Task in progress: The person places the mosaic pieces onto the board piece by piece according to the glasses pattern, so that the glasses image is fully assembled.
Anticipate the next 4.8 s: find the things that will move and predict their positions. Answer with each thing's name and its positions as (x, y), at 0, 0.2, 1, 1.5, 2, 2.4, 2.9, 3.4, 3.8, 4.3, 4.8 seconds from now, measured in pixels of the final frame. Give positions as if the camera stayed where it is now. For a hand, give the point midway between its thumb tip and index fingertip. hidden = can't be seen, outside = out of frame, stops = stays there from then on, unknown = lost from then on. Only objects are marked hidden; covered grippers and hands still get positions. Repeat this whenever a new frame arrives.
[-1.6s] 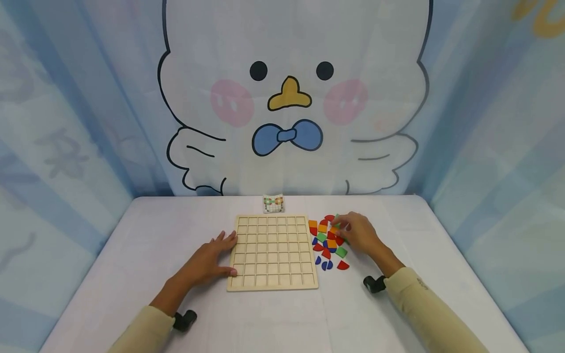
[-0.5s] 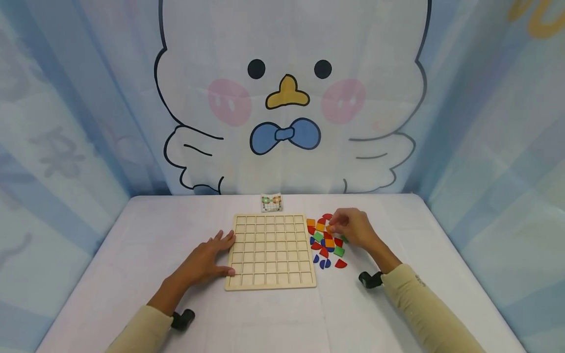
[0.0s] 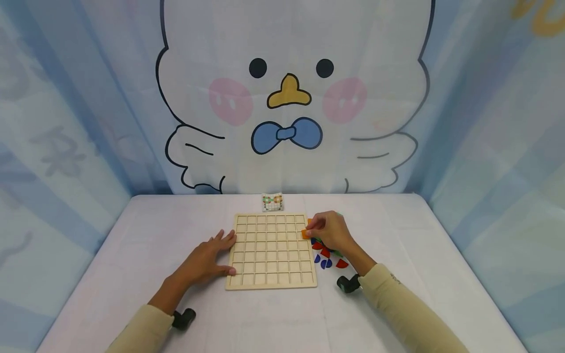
red quarter-circle tile: (323, 221) (323, 221) (323, 221) (323, 221) (325, 223) (326, 223) (322, 222) (302, 225) stops
right hand: (308, 230) (305, 230) (312, 221) (326, 217) (324, 223) (326, 222) (322, 220) (305, 222) (301, 224) (311, 216) (314, 220)

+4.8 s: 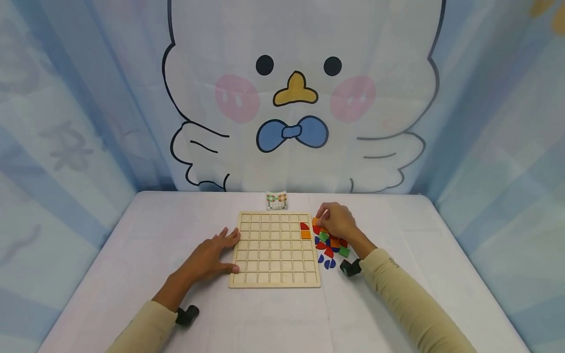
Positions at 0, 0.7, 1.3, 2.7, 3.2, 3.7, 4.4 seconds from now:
orange square tile: (316, 222) (304, 222) (294, 225) stops
right hand: (318, 220) (307, 218) (297, 222) (317, 227) (317, 229) (317, 228) (314, 219)

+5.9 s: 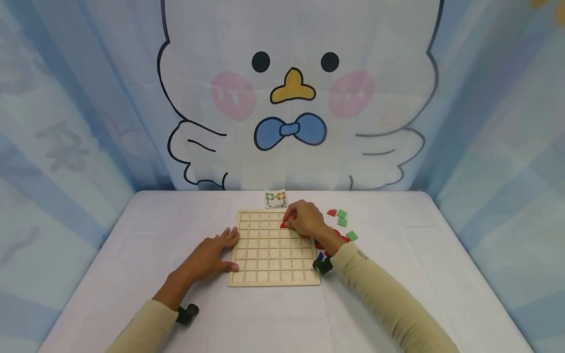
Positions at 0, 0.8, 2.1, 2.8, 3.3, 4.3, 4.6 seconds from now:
orange square tile: hidden (328, 230) (317, 224) (295, 228) (284, 230) stops
right hand: (287, 221) (320, 215) (318, 221) (296, 223) (287, 227) (295, 224) (308, 217)

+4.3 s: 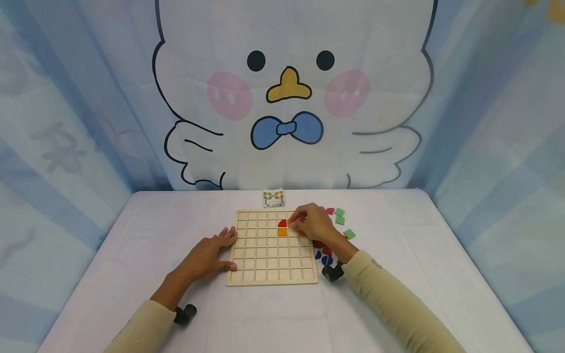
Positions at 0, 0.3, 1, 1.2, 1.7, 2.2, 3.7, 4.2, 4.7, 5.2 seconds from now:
red quarter-circle tile: (330, 211) (330, 211) (330, 211) (330, 211) (328, 210) (318, 213) (284, 240) stops
right hand: (292, 223) (305, 216) (331, 206) (332, 207) (330, 209) (318, 211) (283, 235) (284, 235) (289, 232) (306, 228)

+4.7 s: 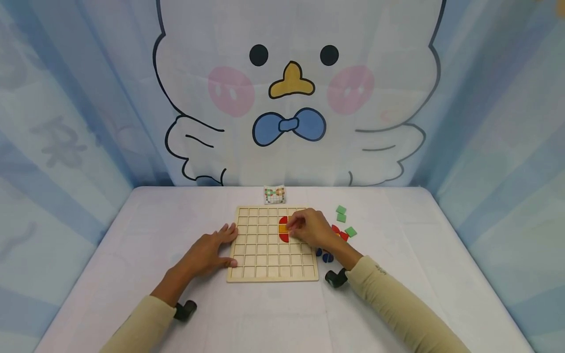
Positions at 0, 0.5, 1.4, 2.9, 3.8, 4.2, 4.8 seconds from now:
orange square tile: hidden hidden (335, 237) (303, 234) (294, 238) stops
right hand: (290, 230) (307, 225) (334, 232) (306, 231) (297, 236) (301, 230) (325, 222)

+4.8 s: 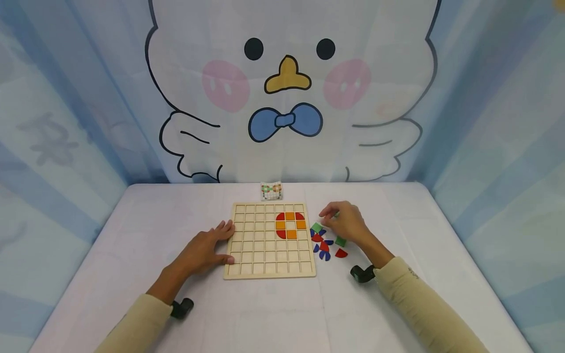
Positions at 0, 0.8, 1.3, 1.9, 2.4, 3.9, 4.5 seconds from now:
red quarter-circle tile: hidden (332, 223) (326, 224) (308, 230) (302, 233) stops
right hand: (322, 218) (332, 221) (326, 221) (310, 227) (303, 231) (319, 223) (320, 223)

